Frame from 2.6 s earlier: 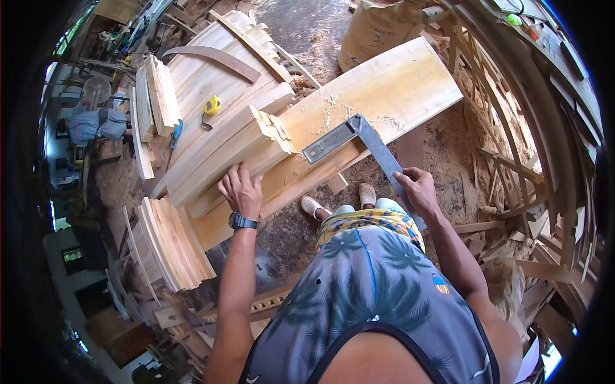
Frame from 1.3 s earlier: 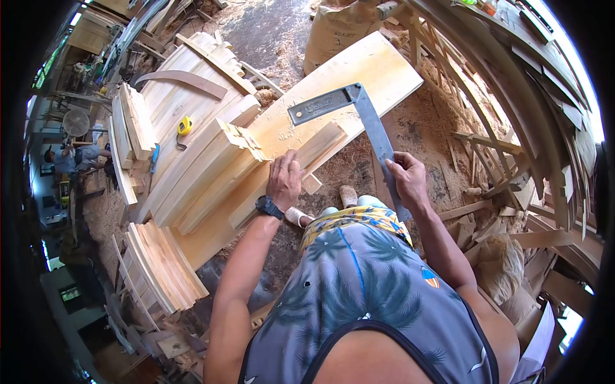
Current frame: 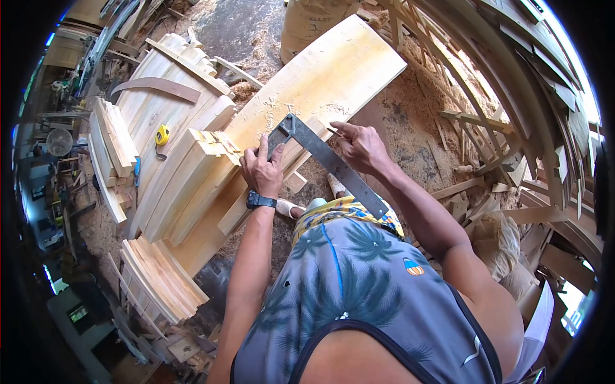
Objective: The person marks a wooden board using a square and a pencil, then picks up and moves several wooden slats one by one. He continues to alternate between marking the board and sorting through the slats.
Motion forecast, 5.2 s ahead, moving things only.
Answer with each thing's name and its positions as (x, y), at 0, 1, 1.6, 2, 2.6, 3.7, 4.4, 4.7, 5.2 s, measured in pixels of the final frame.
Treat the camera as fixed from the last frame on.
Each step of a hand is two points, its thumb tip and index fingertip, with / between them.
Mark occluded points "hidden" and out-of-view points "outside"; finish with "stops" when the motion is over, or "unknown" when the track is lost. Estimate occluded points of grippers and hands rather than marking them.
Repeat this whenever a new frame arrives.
metal try square: (321, 152) (319, 153) (316, 145) (352, 120) (351, 136) (364, 126) (314, 150) (319, 150) (322, 153)
pencil: (334, 132) (315, 130) hidden hidden hidden hidden hidden hidden (327, 127)
yellowish wooden slat: hidden hidden (200, 199) (206, 192) (203, 196) (221, 192) (273, 166) stops
left hand: (283, 143)/(265, 132) (283, 143)/(265, 134) (273, 153)/(255, 143) (213, 198)/(199, 188) (210, 203)/(194, 195) (212, 227)/(198, 214) (261, 156)/(242, 144) (279, 145)/(260, 132) (281, 145)/(262, 133)
right hand: (345, 136)/(334, 131) (325, 133)/(318, 132) (334, 160)/(337, 165) (364, 144)/(367, 149) (363, 160)/(366, 164) (372, 158)/(372, 155) (337, 171)/(335, 167) (345, 165)/(343, 160) (337, 128)/(325, 118)

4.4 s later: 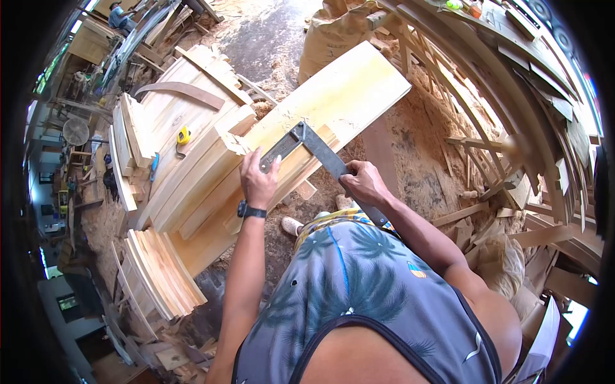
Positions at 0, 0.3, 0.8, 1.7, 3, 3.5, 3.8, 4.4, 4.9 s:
metal try square: (325, 155) (329, 156) (332, 160) (326, 152) (361, 133) (362, 124) (336, 143) (332, 161) (331, 161)
pencil: hidden hidden (338, 134) hidden hidden hidden hidden (356, 170) (328, 127)
pale wooden slat: hidden hidden (214, 200) (214, 200) (227, 190) (284, 179) (289, 176) stops
left hand: (277, 157)/(261, 144) (294, 149)/(278, 137) (296, 149)/(280, 138) (263, 162)/(254, 155) (225, 203)/(219, 182) (287, 178)/(289, 155) (287, 162)/(275, 143) (298, 148)/(281, 135) (297, 146)/(278, 136)
right hand: (344, 175)/(344, 173) (352, 169)/(351, 167) (346, 136)/(336, 127) (345, 171)/(344, 176) (372, 159)/(373, 161) (373, 154)/(374, 148) (355, 172)/(355, 164) (364, 167)/(358, 165) (339, 130)/(329, 125)

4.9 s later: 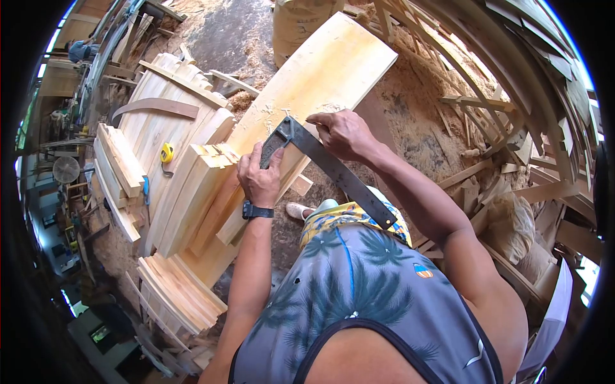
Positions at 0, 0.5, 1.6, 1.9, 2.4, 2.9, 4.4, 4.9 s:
metal try square: (322, 156) (321, 154) (331, 130) (349, 126) (367, 110) (349, 129) (328, 154) (329, 153)
pencil: (311, 122) (346, 153) hidden hidden hidden hidden (314, 120) hidden
reddish wooden slat: (217, 211) (217, 211) (228, 203) (216, 233) (221, 238) (274, 171) (281, 164) (281, 164)
left hand: (281, 148)/(260, 140) (281, 148)/(259, 141) (217, 238)/(204, 230) (210, 266)/(197, 259) (223, 284)/(211, 275) (251, 202)/(230, 187) (283, 145)/(267, 131) (282, 144)/(264, 131)
right hand: (324, 124)/(312, 119) (357, 150)/(351, 150) (353, 163)/(355, 156) (368, 158)/(369, 153) (381, 139)/(379, 133) (381, 169)/(371, 152) (324, 121)/(315, 116) (351, 147)/(351, 149)

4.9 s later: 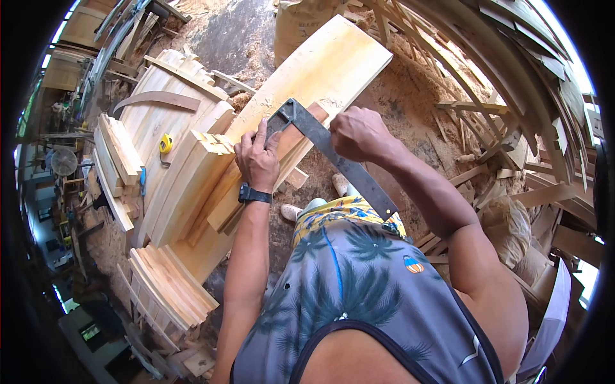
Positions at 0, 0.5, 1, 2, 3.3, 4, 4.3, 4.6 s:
metal try square: (325, 141) (323, 140) (371, 96) (358, 82) (319, 137) stops
pencil: hidden hidden hidden hidden hidden (331, 111) (312, 106) (313, 113)
golden-brown wooden slat: (211, 204) (211, 204) (211, 204) (213, 282) (275, 150) stops
left hand: (279, 131)/(263, 118) (280, 132)/(263, 120) (197, 236)/(190, 229) (228, 302)/(219, 293) (271, 129)/(249, 117) (281, 127)/(258, 117) stops
right hand: (346, 133)/(346, 136) (335, 152)/(339, 154) (382, 118)/(382, 116) (365, 102)/(365, 101) (331, 160)/(334, 147) (346, 118)/(335, 112) (324, 110)/(313, 105) (325, 115)/(316, 114)

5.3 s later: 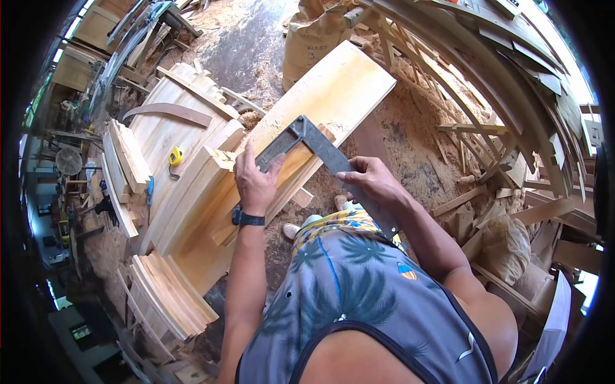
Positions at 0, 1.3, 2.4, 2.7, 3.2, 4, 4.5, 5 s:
metal try square: (331, 156) (383, 92) stops
golden-brown wooden slat: (286, 169) (262, 191) (286, 190) (325, 184) (343, 164) (367, 175) stops
bundle of wooden slats: hidden (274, 195) (295, 192) (331, 186) (343, 166) (301, 152) (295, 155) (287, 159)
left hand: (282, 152)/(253, 137) (202, 247)/(227, 231) (212, 224)/(227, 208) (236, 190)/(251, 179) (269, 105)/(276, 99) (291, 203)/(305, 193) (260, 201)/(281, 198) (241, 206)/(259, 200)
right hand: (341, 169)/(342, 171) (311, 118)/(307, 121) (355, 151)/(352, 125) (409, 163)/(407, 148) (414, 207)/(400, 199) (311, 211)/(299, 221) (276, 211)/(278, 212) (259, 212)/(268, 201)

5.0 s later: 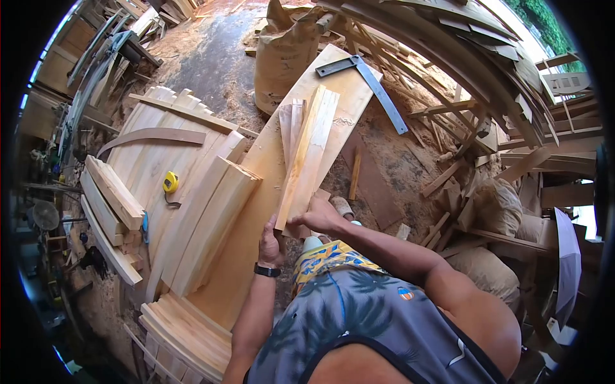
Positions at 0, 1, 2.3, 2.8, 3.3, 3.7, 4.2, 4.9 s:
pencil: hidden (309, 189) hidden (406, 211) (416, 214) hidden hidden (406, 97)
golden-brown wooden slat: (355, 174) (355, 174) (355, 174) (355, 174) (355, 172) (381, 182) (454, 134) (326, 148)
bundle of wooden slats: (305, 158) (277, 157) (288, 160) stops
left hand: (267, 215)/(282, 206) (288, 226)/(285, 212) (402, 199)/(396, 193) (370, 189)/(365, 190) (359, 175)/(352, 173) (384, 182)/(379, 184) (471, 150)/(456, 152) (331, 166)/(312, 149)
right hand: (293, 216)/(296, 204) (297, 225)/(292, 195) (390, 212)/(383, 213) (405, 221)/(403, 213) (407, 217)/(407, 212) (401, 220)/(407, 210) (467, 186)/(467, 177) (395, 106)/(397, 106)

